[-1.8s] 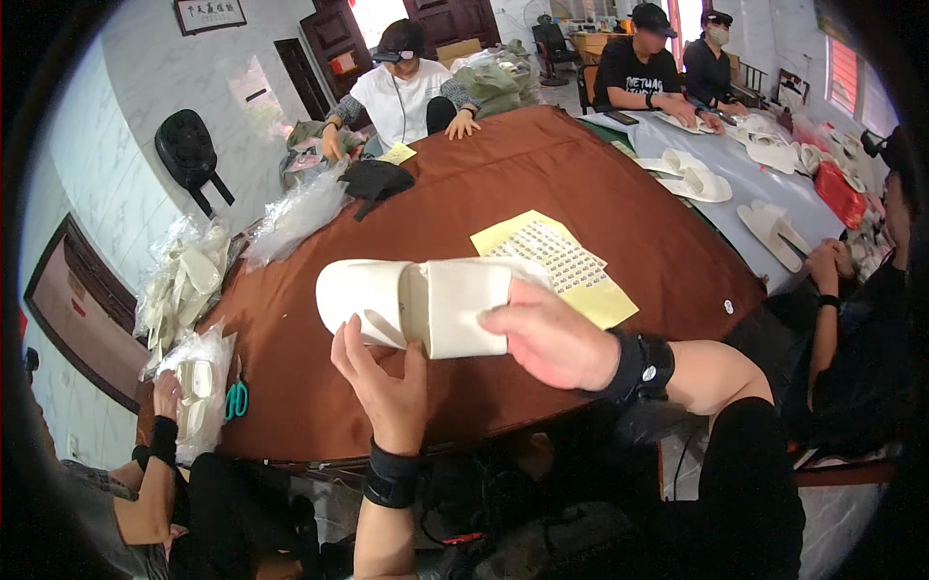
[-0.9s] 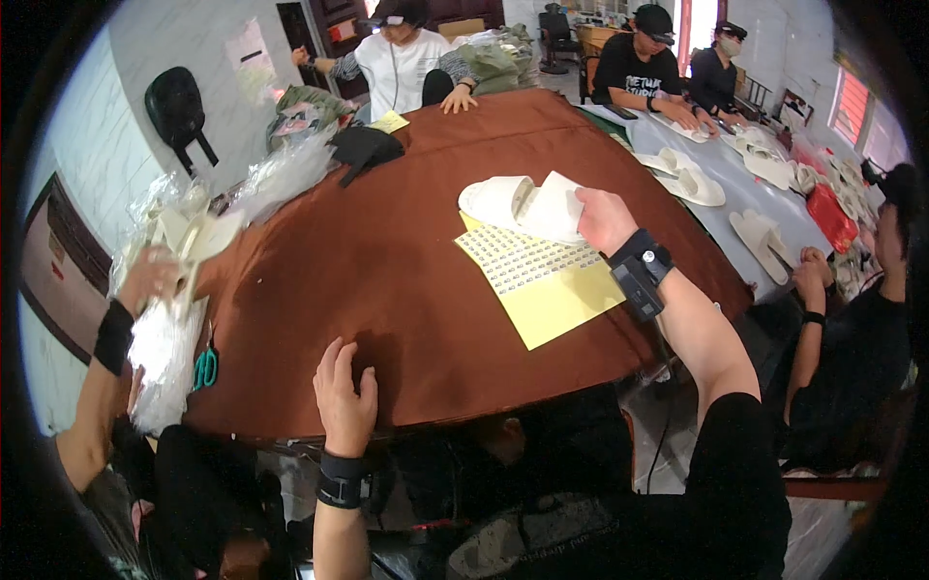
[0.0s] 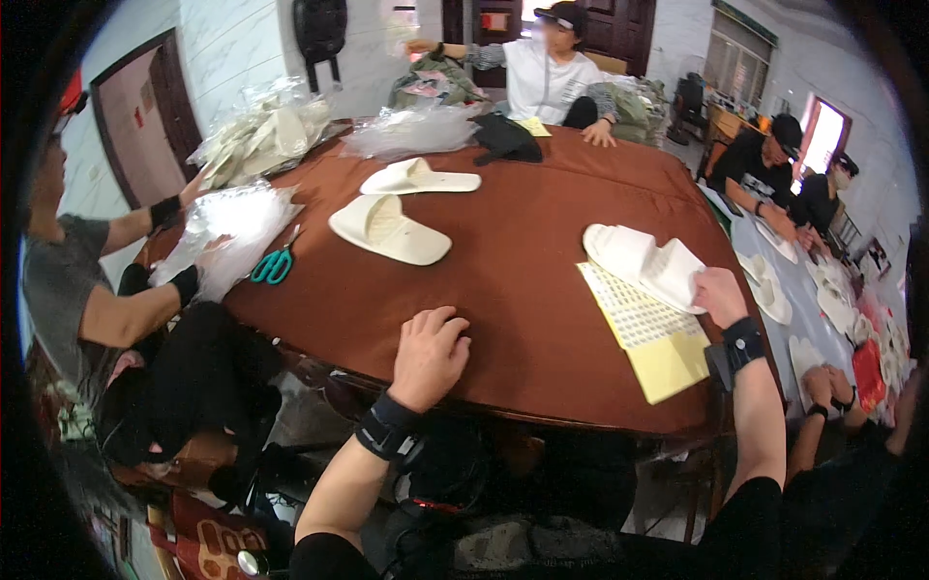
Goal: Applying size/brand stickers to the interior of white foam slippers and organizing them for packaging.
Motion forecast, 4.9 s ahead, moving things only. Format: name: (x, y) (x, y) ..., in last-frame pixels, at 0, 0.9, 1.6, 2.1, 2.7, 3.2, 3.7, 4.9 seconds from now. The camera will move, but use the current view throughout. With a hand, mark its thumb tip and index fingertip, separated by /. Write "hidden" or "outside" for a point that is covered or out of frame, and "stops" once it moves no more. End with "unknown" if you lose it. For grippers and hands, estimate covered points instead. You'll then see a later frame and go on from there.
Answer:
yellow size sticker sheets: (649, 331) (644, 332) (620, 316) (628, 310) stops
left hand: (462, 340)/(462, 324) (451, 337)/(453, 323) (454, 339)/(457, 324) (460, 342)/(463, 326) (463, 343)/(465, 325) (463, 346)/(465, 329) (465, 350)/(466, 332) (390, 329)/(389, 310)
right hand: (696, 279)/(697, 285) (650, 389)/(644, 351) (600, 360)/(601, 328) (604, 360)/(594, 325) (572, 352)/(560, 325) (569, 321)/(556, 309) (579, 320)/(563, 310) (593, 334)/(572, 338)

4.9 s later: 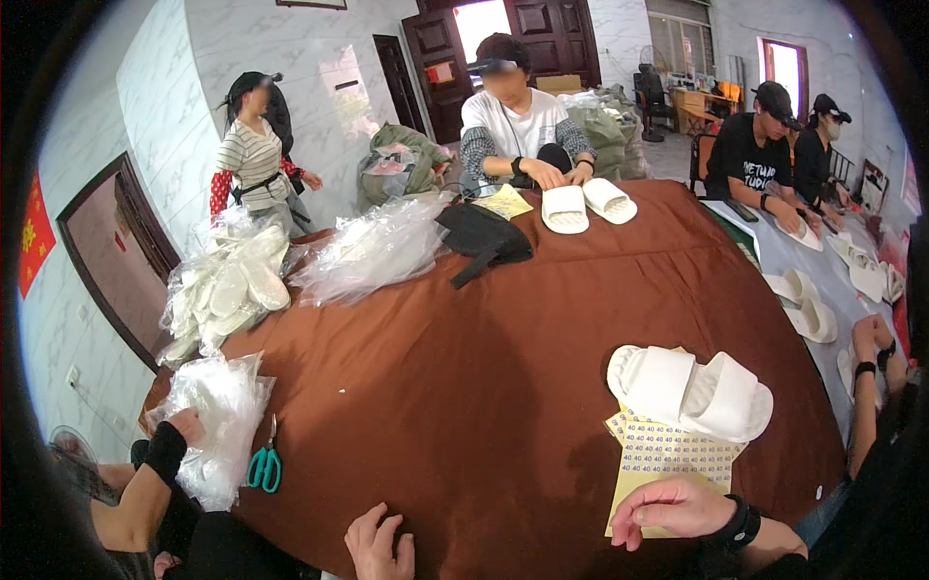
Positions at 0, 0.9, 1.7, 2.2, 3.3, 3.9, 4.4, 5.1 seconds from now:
white foam slipper: hidden hidden hidden hidden (468, 396) (449, 389) (434, 396) (430, 405)
left hand: (404, 535)/(396, 517) (402, 535)/(395, 519) (401, 535)/(394, 519) (400, 532)/(394, 518) (463, 464)/(442, 418) (475, 438)/(455, 397) (439, 445)/(429, 395) (430, 450)/(415, 413)
right hand: (634, 516)/(609, 523) (631, 532)/(608, 542) (623, 532)/(600, 545) (625, 535)/(603, 546) (616, 523)/(594, 535) (616, 516)/(593, 528) (620, 517)/(598, 529) (634, 514)/(613, 526)

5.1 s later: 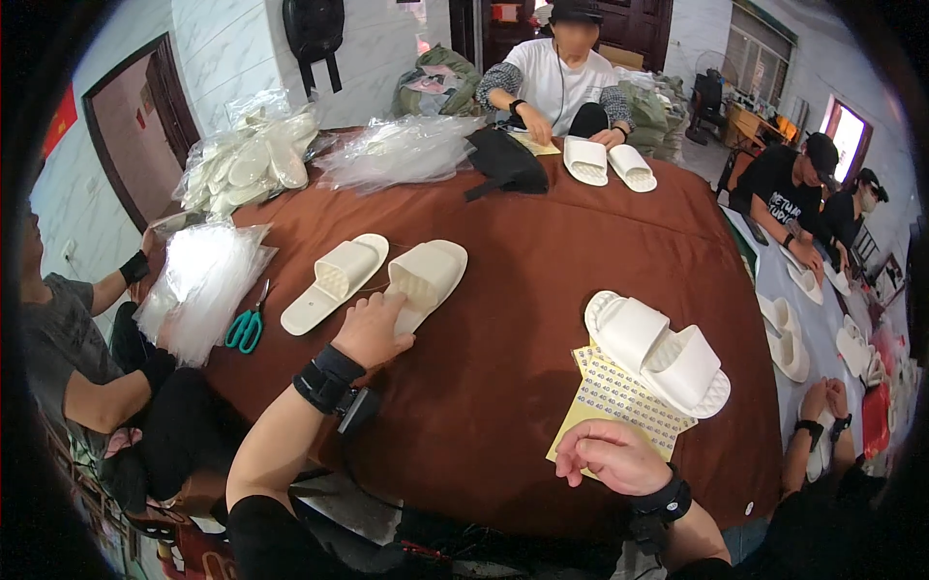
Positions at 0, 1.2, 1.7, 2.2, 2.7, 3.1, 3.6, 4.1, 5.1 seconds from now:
white foam slipper: (420, 289) (542, 386) stops
white foam slipper: (335, 283) (399, 299) (459, 350) (469, 378) (470, 367) stops
left hand: (406, 340)/(401, 301) (410, 341)/(392, 275) (459, 423)/(455, 354) (471, 461)/(461, 406) (480, 469)/(508, 443) (484, 478)/(512, 447) (485, 480)/(511, 450) (480, 482)/(512, 447) (471, 482)/(503, 452)
right hand: (578, 446)/(556, 451) (577, 447)/(556, 454) (578, 440)/(557, 445) (586, 445)/(574, 424) (551, 408)/(544, 395) (548, 410)/(542, 394) (544, 416)/(540, 398) (562, 415)/(556, 402) (557, 423)/(555, 407)

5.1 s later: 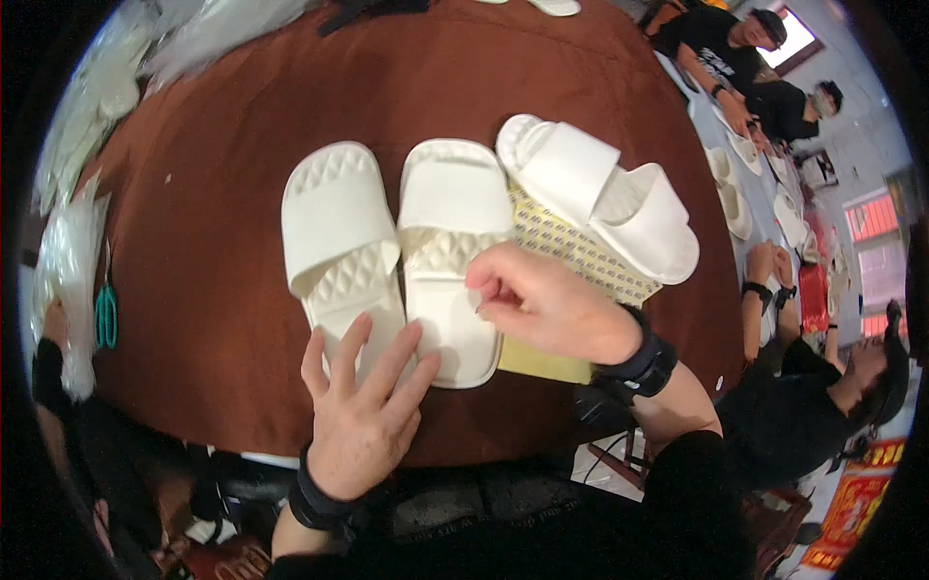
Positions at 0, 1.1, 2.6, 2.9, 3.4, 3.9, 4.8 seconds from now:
white foam slipper: (453, 258) (451, 257) (451, 257) (454, 257) (424, 196) (692, 125) hidden
white foam slipper: (343, 254) (345, 280) (345, 280) (345, 280) (368, 288) (666, 126) hidden
white foam slipper: hidden hidden (197, 123) (197, 123) (197, 123) (197, 123) (221, 132)
left hand: (394, 410)/(422, 363) (297, 381)/(286, 344) (178, 383)/(163, 359) (176, 381)/(163, 357) (180, 381)/(162, 356) (191, 267)/(168, 216) (237, 185)/(220, 160)
right hand: (484, 309)/(477, 287) (487, 275)/(488, 267) (456, 287)/(445, 258) (425, 303)/(389, 254) (391, 273)/(407, 257) (716, 119)/(709, 119) (673, 256)/(670, 218)

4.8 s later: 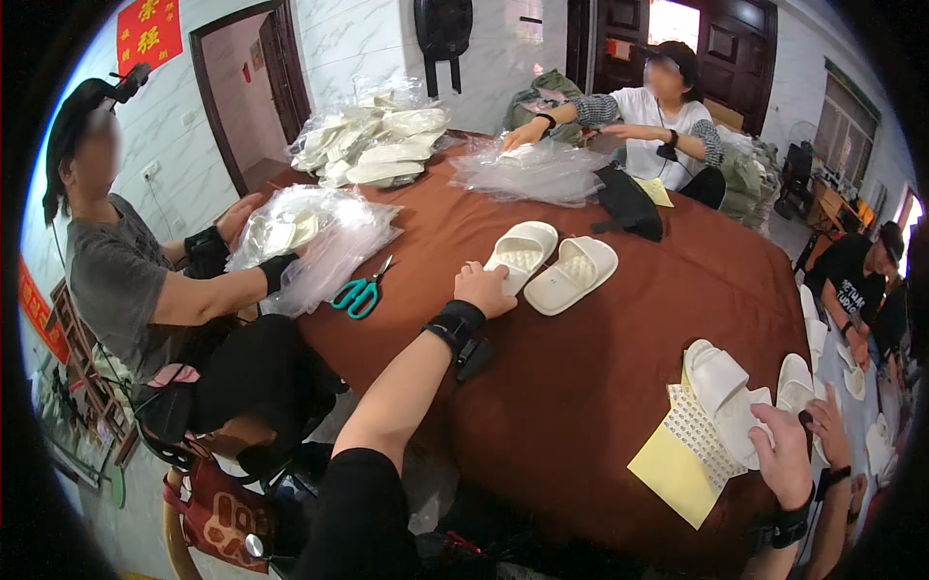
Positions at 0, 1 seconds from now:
white foam slipper: (515, 260) (522, 389)
white foam slipper: (570, 274) (570, 312)
left hand: (509, 300)/(501, 275) (483, 472)/(483, 426)
right hand: (755, 436)/(760, 413) (617, 384)/(619, 345)

